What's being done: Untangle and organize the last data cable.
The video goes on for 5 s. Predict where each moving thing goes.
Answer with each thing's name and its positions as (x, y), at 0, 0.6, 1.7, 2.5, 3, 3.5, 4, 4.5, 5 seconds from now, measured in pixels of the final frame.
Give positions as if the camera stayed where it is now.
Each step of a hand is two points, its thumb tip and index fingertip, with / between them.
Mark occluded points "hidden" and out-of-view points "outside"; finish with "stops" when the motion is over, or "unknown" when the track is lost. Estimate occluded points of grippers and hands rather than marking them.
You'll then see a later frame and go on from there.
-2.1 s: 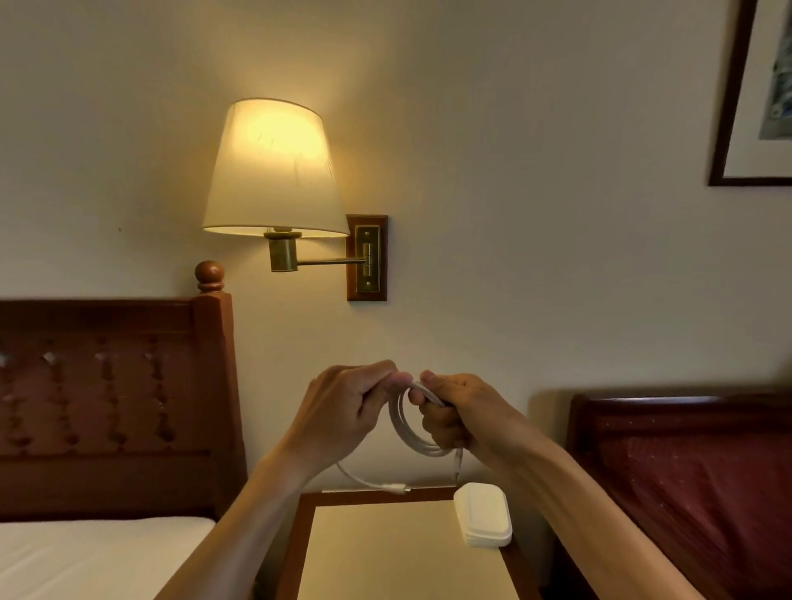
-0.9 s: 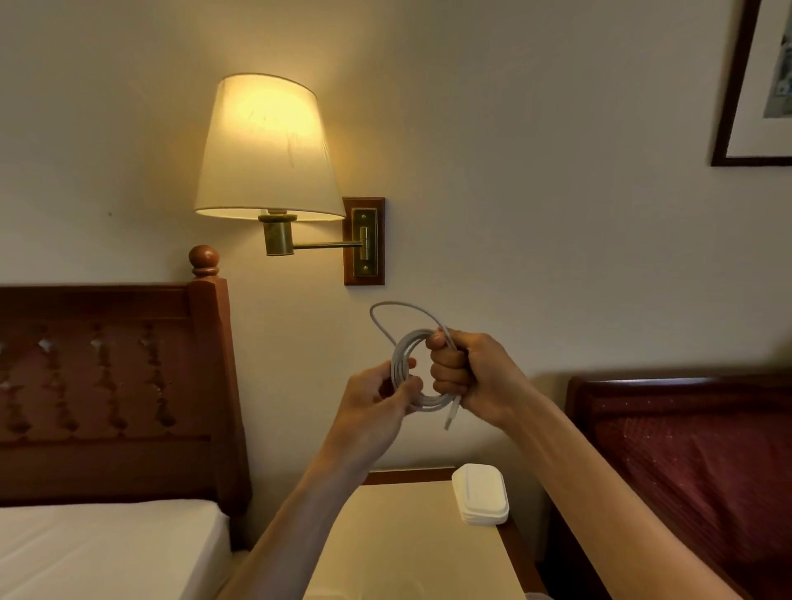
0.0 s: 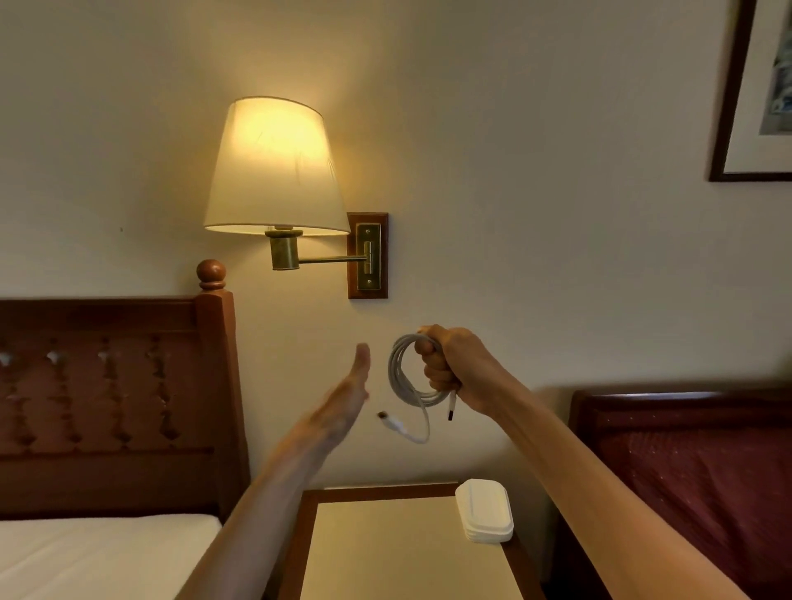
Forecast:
coiled white data cable: (420, 371) (400, 370) (397, 378) (405, 398) (390, 386) (406, 378) (412, 392) (398, 447) outside
left hand: (362, 340)/(375, 355) (383, 327)/(387, 364) (364, 335)/(373, 365) (376, 356)/(390, 386) (358, 349)/(371, 375) (371, 338)/(382, 370) (379, 349)/(406, 379) (374, 415)/(373, 409) outside
right hand: (424, 329)/(427, 351) (426, 339)/(411, 362) (412, 413)/(417, 360) (421, 413)/(430, 381) (396, 466)/(387, 445) (448, 398)/(432, 394) (433, 371)/(413, 369) (417, 426)/(398, 425) outside

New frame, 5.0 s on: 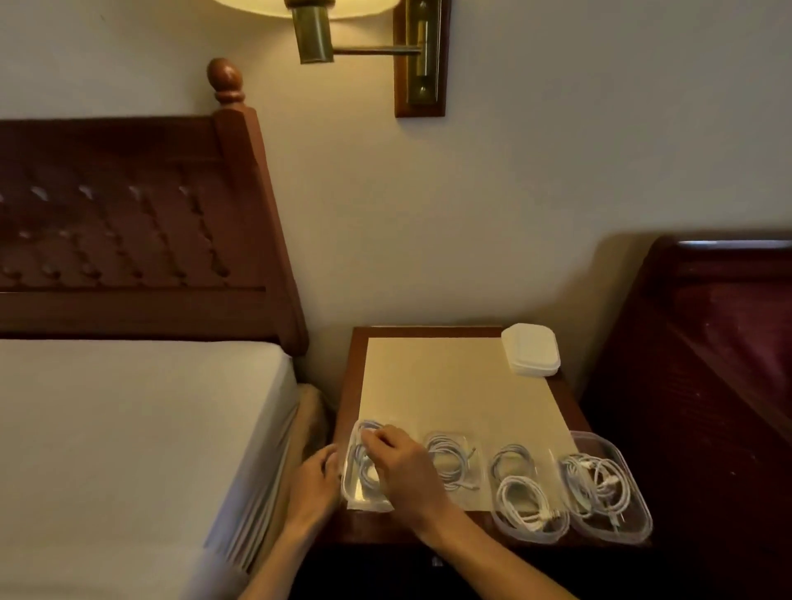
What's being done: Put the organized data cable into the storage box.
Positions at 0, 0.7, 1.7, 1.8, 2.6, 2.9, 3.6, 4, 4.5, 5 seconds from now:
coiled white data cable: (370, 454) (382, 459) (389, 452) (389, 452) (389, 452) hidden hidden hidden hidden hidden
clear plastic storage box: (372, 470) (380, 463) (388, 452) (389, 449) (385, 451) (385, 451) (367, 471) stops
white plastic lid: (532, 344) (532, 344) (525, 342) (526, 343) (403, 367) (396, 416) (368, 450) stops
left hand: (336, 452)/(343, 446) (353, 447)/(357, 425) (367, 446)/(365, 423) (368, 444)/(365, 421) (373, 367)/(374, 353) (372, 393)/(379, 389) (339, 428)/(342, 425) (344, 431)/(345, 432) (342, 436)/(345, 439) (353, 435)/(343, 412)
right hand: (370, 456)/(357, 434) (382, 478)/(367, 459) (504, 359)/(542, 350) (507, 361)/(544, 351) (424, 393)/(398, 380) (424, 427)/(416, 416) (389, 469)/(395, 433) (395, 463)/(394, 431) (390, 466)/(401, 422) (371, 456)/(377, 415)

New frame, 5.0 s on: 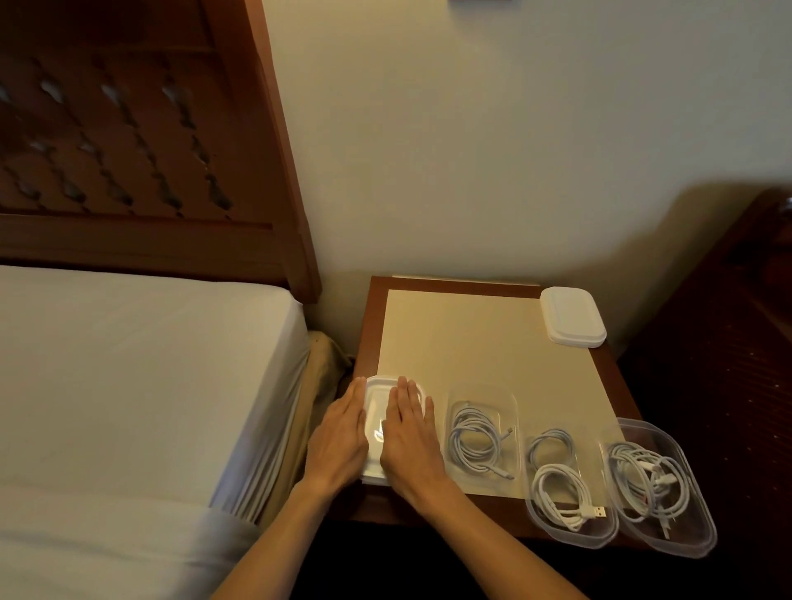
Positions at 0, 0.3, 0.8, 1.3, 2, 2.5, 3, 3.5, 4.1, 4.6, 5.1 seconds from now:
clear plastic storage box: (387, 448) (388, 451) (393, 431) (387, 416) stops
clear plastic storage box: (481, 435) (481, 435) (481, 435) (481, 435) (481, 435) (481, 435) (481, 435) (481, 435) (481, 435) (470, 441) (459, 448)
white plastic lid: (389, 427) (390, 429) (396, 413) (396, 395) stops
white plastic lid: (573, 314) (573, 314) (573, 314) (571, 312) (573, 307) (495, 399) (483, 430) (471, 426) (472, 427) (444, 393) (457, 417)
left hand: (374, 409)/(360, 376) (376, 408)/(361, 377) (409, 401)/(401, 370) (417, 382)/(404, 354) (418, 381)/(404, 353) (469, 382)/(464, 362) (456, 414)/(453, 401) (450, 419)/(444, 395) (449, 406)/(441, 397) (412, 379)/(411, 378) (427, 397)/(425, 393)
right hand: (392, 428)/(399, 382) (396, 427)/(398, 380) (530, 328)/(530, 322) (543, 331)/(586, 321) (578, 319)/(573, 322) (525, 417)/(513, 411) (500, 477)/(515, 429) (500, 441)/(496, 395) (526, 412)/(513, 405) (471, 464)/(495, 435) (498, 435)/(506, 413)

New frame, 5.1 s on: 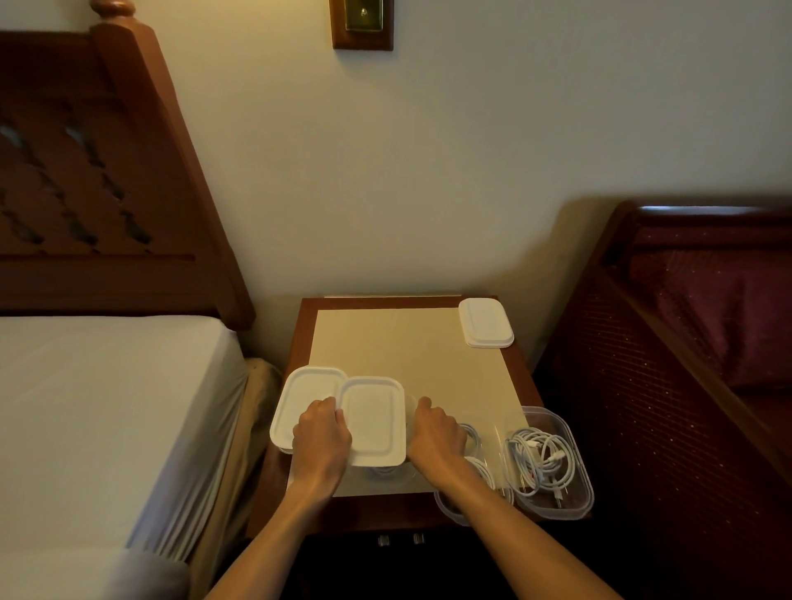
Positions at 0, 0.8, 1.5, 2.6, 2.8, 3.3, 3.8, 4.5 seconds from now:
clear plastic storage box: (377, 450) (382, 449) (385, 447) (373, 424) (379, 421) stops
white plastic lid: (371, 421) (383, 431) (385, 428) (374, 404) (381, 400) stops
white plastic lid: (486, 320) (486, 320) (486, 320) (486, 320) (486, 320) (484, 318) (486, 301) (486, 369)
left hand: (342, 405)/(342, 402) (360, 417)/(356, 410) (366, 410)/(357, 405) (329, 393)/(317, 366) (386, 376)/(379, 350) (408, 392)/(401, 364) stops
right hand: (412, 433)/(420, 413) (408, 435)/(406, 401) (420, 441)/(407, 391) (358, 386)/(368, 352) (431, 336)/(441, 322) (464, 332)/(500, 319) (476, 312)/(498, 312) (468, 390)/(510, 351)

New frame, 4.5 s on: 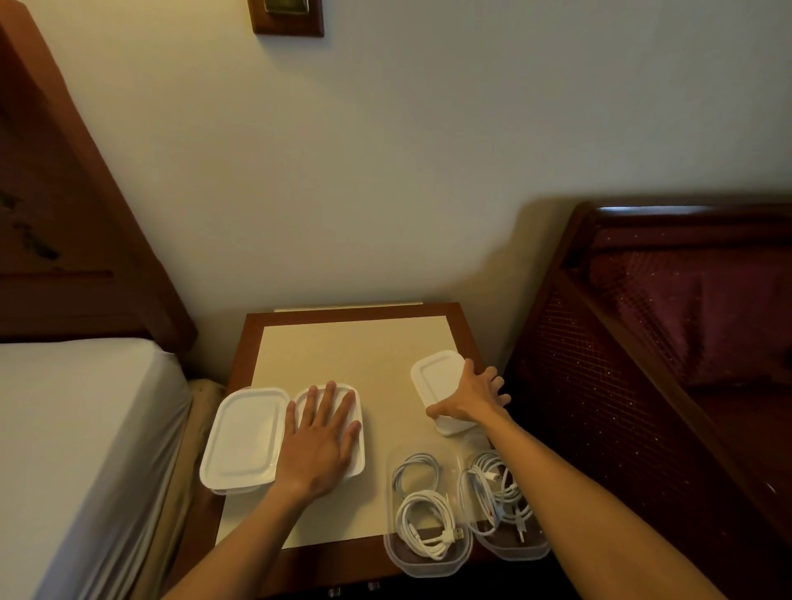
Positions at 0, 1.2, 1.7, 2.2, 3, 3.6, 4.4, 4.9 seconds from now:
clear plastic storage box: (426, 510) (417, 518) (403, 547) (405, 570) (388, 575) (395, 555) (339, 435) (325, 447)
white plastic lid: (444, 387) (355, 507) (392, 536) (408, 546) (391, 556) (398, 533) (342, 409) (327, 419)
white plastic lid: (449, 398) (449, 403) (449, 403) (449, 403) (449, 403) (449, 403) (440, 388) (440, 362)
left hand: (357, 422)/(349, 389) (312, 486)/(324, 490) (350, 501)/(355, 510) (371, 508)/(354, 564) (374, 505)/(378, 526) (370, 490)/(380, 524) (318, 380)/(318, 408) (322, 373)/(303, 362)
right hand: (426, 412)/(470, 365) (416, 586)/(396, 554) (431, 547)/(436, 556) (443, 566)/(449, 596) (414, 517)/(425, 522) (405, 427)/(415, 462) (411, 408)/(453, 383) (426, 382)/(451, 371)

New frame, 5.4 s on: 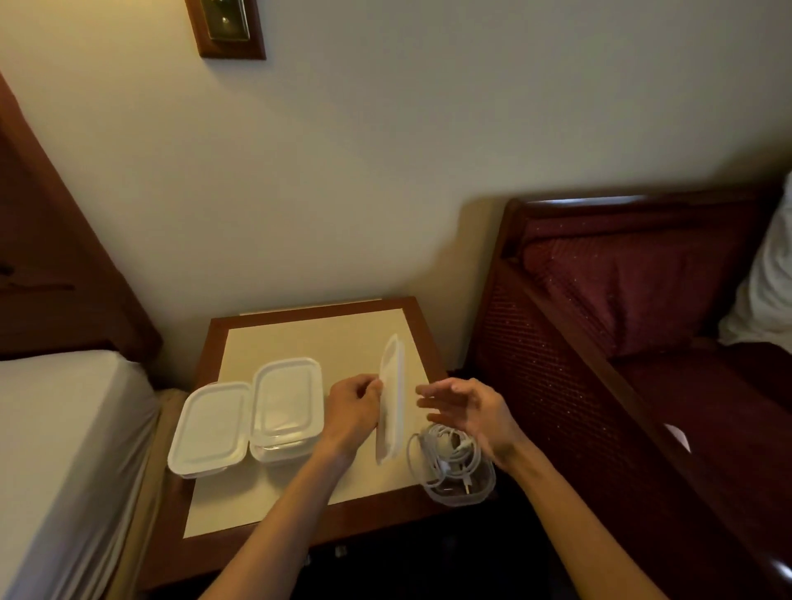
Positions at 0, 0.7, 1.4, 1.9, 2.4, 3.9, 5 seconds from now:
clear plastic storage box: (214, 448) (214, 448) (214, 448) (214, 448) (214, 448) (219, 453) (235, 468)
clear plastic storage box: (285, 445) (285, 445) (285, 445) (285, 445) (285, 445) (285, 445) (317, 443)
clear plastic storage box: (286, 426) (286, 426) (286, 426) (286, 426) (286, 426) (286, 426) (319, 425)
clear plastic storage box: (454, 460) (445, 453) (402, 479) (395, 483) (397, 482) (291, 408) (321, 402)
white plastic lid: (212, 428) (212, 428) (212, 428) (212, 428) (212, 428) (217, 433) (233, 447)
white plastic lid: (286, 438) (286, 438) (286, 438) (286, 438) (286, 438) (286, 438) (306, 436)
white plastic lid: (287, 401) (287, 401) (287, 401) (287, 401) (287, 401) (287, 401) (316, 416)
white plastic lid: (391, 398) (397, 446) (396, 465) (394, 462) (396, 463) (288, 384) (318, 376)
left hand: (376, 381)/(390, 383) (367, 433)/(379, 447) (363, 427)/(360, 434) (362, 432)/(365, 431) (363, 432)/(368, 438) (207, 440)/(188, 425) (223, 458)/(206, 442)
right hand: (446, 386)/(422, 393) (435, 436)/(445, 405) (432, 434)/(429, 420) (423, 438)/(427, 435) (424, 436)/(424, 433) (343, 362)/(333, 375) (350, 413)/(355, 418)

